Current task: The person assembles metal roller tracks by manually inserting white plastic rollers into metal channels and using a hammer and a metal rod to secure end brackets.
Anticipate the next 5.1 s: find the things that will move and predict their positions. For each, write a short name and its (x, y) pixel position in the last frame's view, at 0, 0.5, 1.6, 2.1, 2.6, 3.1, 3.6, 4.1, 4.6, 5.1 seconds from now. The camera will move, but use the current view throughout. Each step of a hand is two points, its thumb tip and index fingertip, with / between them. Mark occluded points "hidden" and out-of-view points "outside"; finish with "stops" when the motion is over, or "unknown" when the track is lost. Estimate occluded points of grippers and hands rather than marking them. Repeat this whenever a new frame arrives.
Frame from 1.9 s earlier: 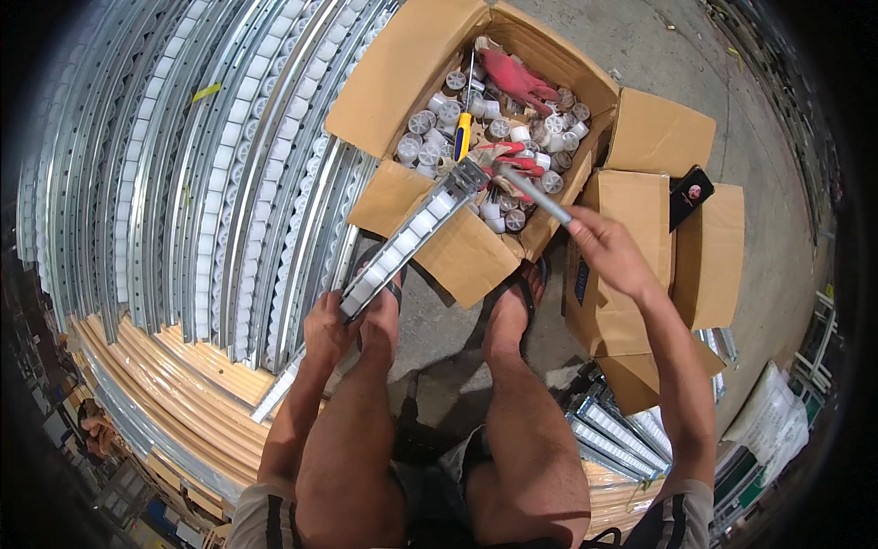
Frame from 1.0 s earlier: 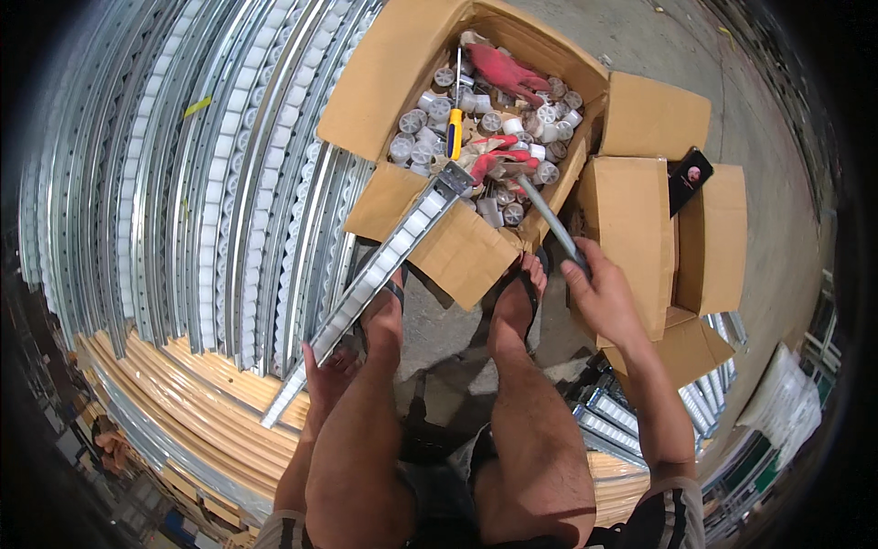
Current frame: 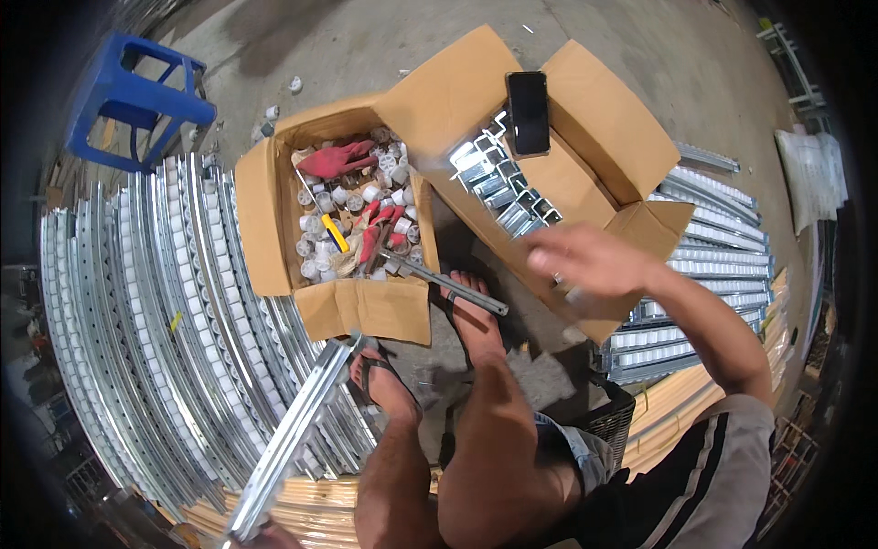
metal track with white rollers: (288, 439) (195, 518) (353, 392) (374, 405) (368, 393) (369, 292) (362, 305) stops
shiny metal end bracket: hidden hidden (505, 138) (376, 258) (373, 242) (367, 248) (355, 260) (358, 253) (353, 263) (351, 267)
cardboard box of metal brackets: (538, 178) (530, 195) (550, 179) stops
left hand: (221, 518)/(221, 505) (156, 505)/(145, 494) (368, 459)/(341, 448) (383, 453)/(362, 444) (382, 405)/(353, 392) (387, 289)/(359, 295) (382, 297)/(353, 309) (388, 298)/(355, 312) (390, 299)/(353, 306) (387, 298)/(344, 292)
right hand: (534, 259)/(529, 252) (478, 318)/(452, 299) (506, 118)/(504, 128) (392, 252)/(390, 253) (379, 237)/(378, 241) (371, 246)/(371, 251) (365, 258)/(364, 262) (368, 255)/(368, 256) (364, 263)/(365, 266) (361, 263)/(362, 268)

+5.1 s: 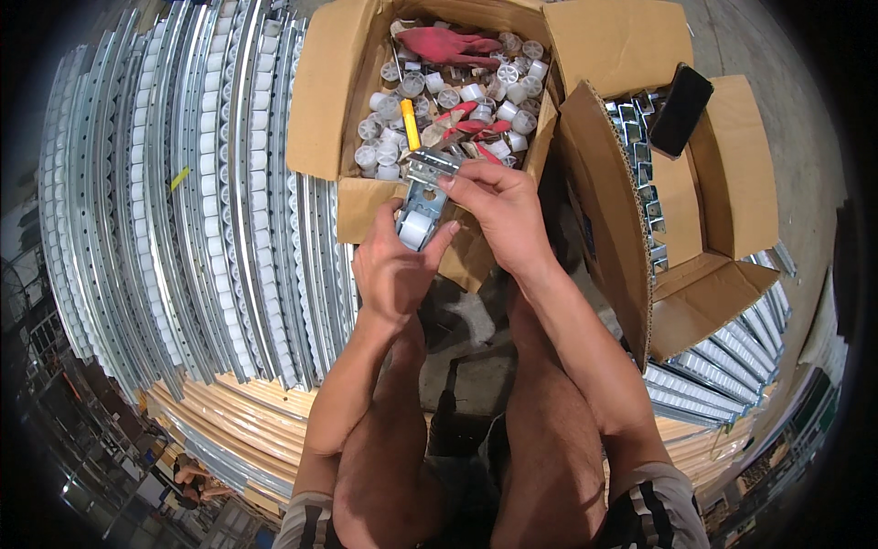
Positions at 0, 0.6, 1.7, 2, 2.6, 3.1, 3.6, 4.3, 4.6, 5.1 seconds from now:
metal track with white rollers: (414, 233) (407, 226) (414, 212) (410, 196) (164, 357) hidden (782, 457) (684, 391) (675, 386) (670, 374)
shiny metal end bracket: (429, 178) (419, 185) (417, 186) (406, 168) hidden hidden hidden (739, 469) (739, 448) (739, 440)
left hand: (453, 230)/(400, 203) (439, 226)/(395, 197) (432, 215)/(383, 198) (430, 198)/(375, 189) unknown
right hand: (446, 180)/(442, 185) (433, 197)/(428, 202) (469, 181)/(463, 172) (418, 318)/(413, 298) (319, 444)/(294, 345) unknown

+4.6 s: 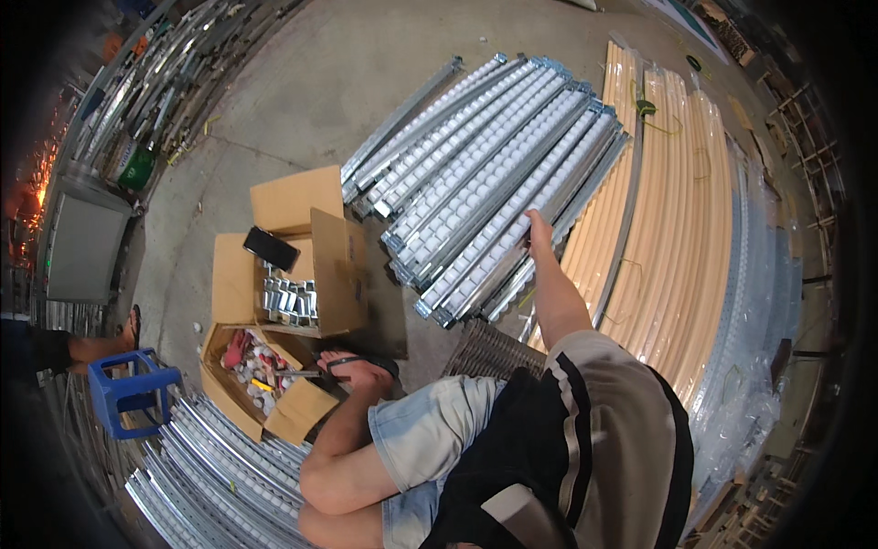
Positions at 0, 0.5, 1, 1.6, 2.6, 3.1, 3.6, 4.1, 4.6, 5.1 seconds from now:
metal track with white rollers: (528, 220) (520, 224) (504, 225) (434, 217) hidden hidden hidden hidden hidden hidden
metal track with white rollers: hidden hidden hidden outside outside outside outside (293, 521) (273, 483) (272, 494)
left hand: (285, 501)/(294, 501) outside outside (326, 534)/outside outside outside outside (413, 531)/(419, 536) stops
right hand: (519, 214)/(517, 221) (521, 204)/(525, 233) (510, 215)/(509, 224) (388, 198)/(407, 208) (440, 248)/(443, 238) (451, 248)/(460, 245) (437, 259)/(452, 261) (326, 304)/(338, 307) (166, 429)/(184, 432) (156, 411)/(174, 441)

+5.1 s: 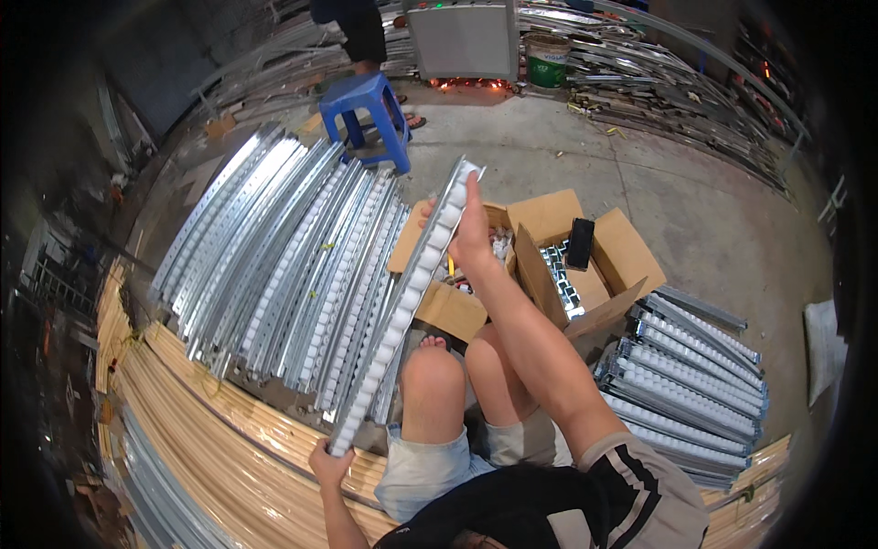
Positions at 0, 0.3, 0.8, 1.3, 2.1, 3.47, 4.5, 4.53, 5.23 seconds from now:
metal track with white rollers: (406, 305) (395, 331) (402, 322) (401, 318) (392, 378) (411, 337) stops
black smartphone: (580, 243) (580, 243) (580, 243) (580, 243) (580, 243) (591, 249) (525, 187) (518, 187) (487, 221)
left hand: (350, 447)/(330, 441) (325, 418)/(294, 403) (269, 419)/(289, 386) (271, 398)/(277, 372) (309, 483)/(317, 481) (394, 366)/(381, 358) (406, 352)/(395, 346) stops
right hand: (479, 172)/(440, 190) (554, 166)/(529, 176) (637, 189)/(589, 183) (623, 211)/(593, 217) (460, 282)/(453, 296) (578, 259)/(606, 258) (508, 199)/(537, 186) (499, 203)/(529, 189) (472, 228)/(499, 225)

